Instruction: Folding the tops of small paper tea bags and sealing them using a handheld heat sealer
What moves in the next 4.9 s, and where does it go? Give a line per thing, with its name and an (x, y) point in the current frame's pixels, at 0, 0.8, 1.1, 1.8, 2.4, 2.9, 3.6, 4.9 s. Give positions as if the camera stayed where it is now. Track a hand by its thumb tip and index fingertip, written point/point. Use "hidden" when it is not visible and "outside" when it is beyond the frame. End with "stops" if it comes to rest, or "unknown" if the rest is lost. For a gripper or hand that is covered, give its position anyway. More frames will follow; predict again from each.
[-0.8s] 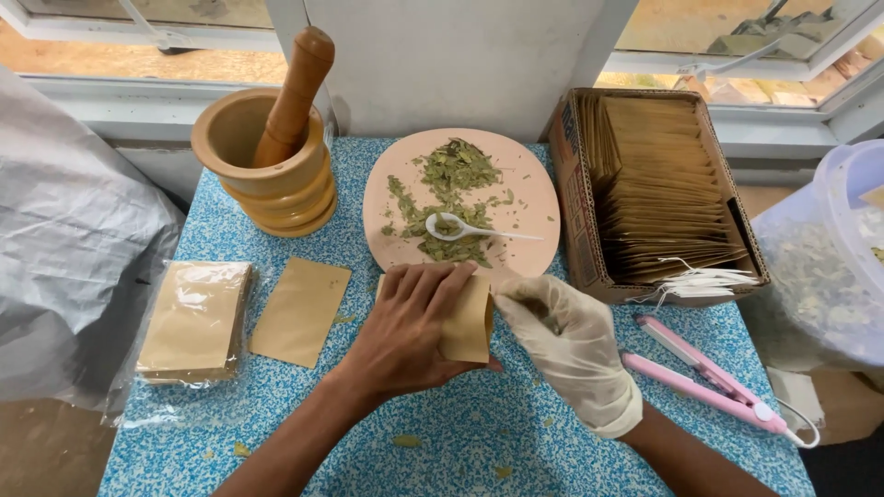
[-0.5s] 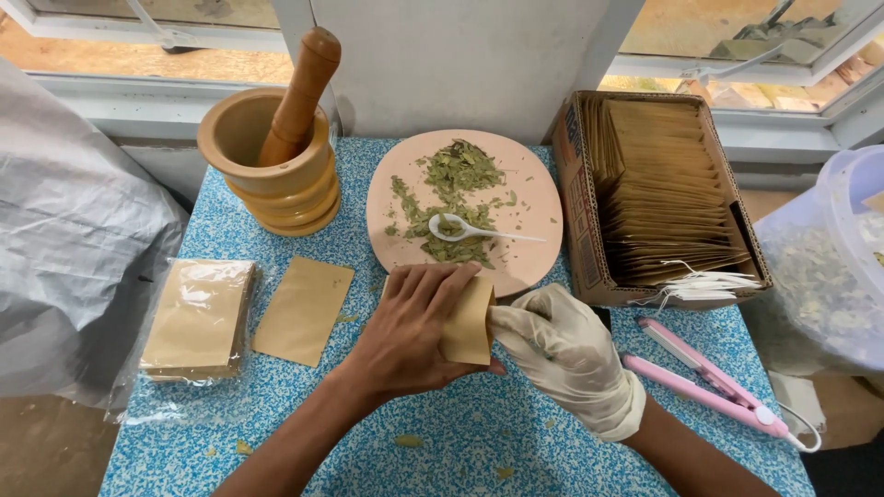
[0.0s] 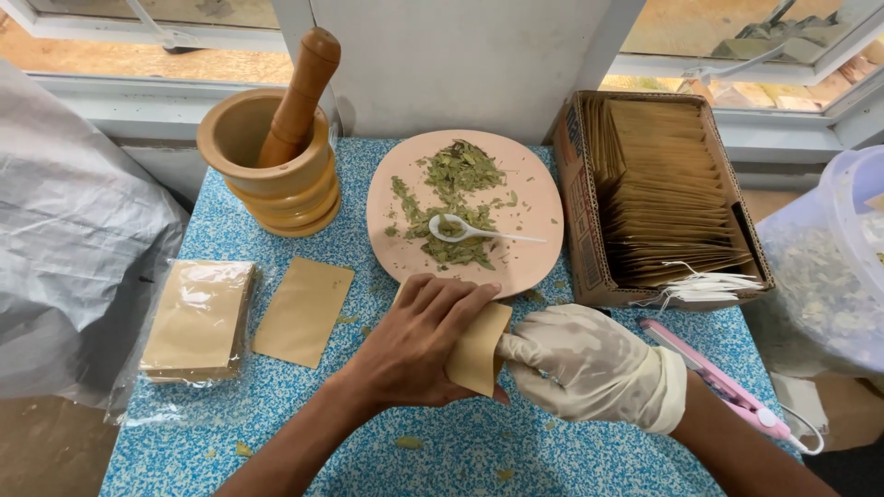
brown paper tea bag: (463, 340) (453, 323) (446, 300) (477, 318) (471, 337) (469, 339) (467, 342) (472, 332)
left hand: (502, 408)/(494, 291) (503, 387)/(479, 272) (495, 347)/(454, 253) (468, 290)/(455, 277) (464, 296)/(449, 321) (455, 296)/(446, 326) (435, 272)/(439, 275) (453, 280)/(451, 287)
right hand: (511, 365)/(520, 361) (535, 332)/(496, 313) (470, 331)/(470, 263) (462, 299)/(471, 281) (469, 302)/(467, 299) (458, 305)/(469, 290) (456, 296)/(472, 289) (479, 286)/(486, 280)

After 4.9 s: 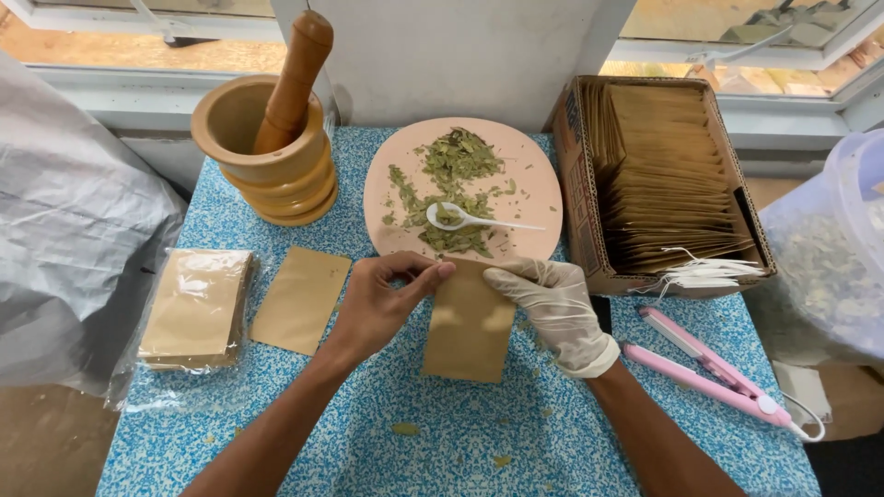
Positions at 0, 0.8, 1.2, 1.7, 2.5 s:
brown paper tea bag: (471, 320) (464, 309) (465, 304) stops

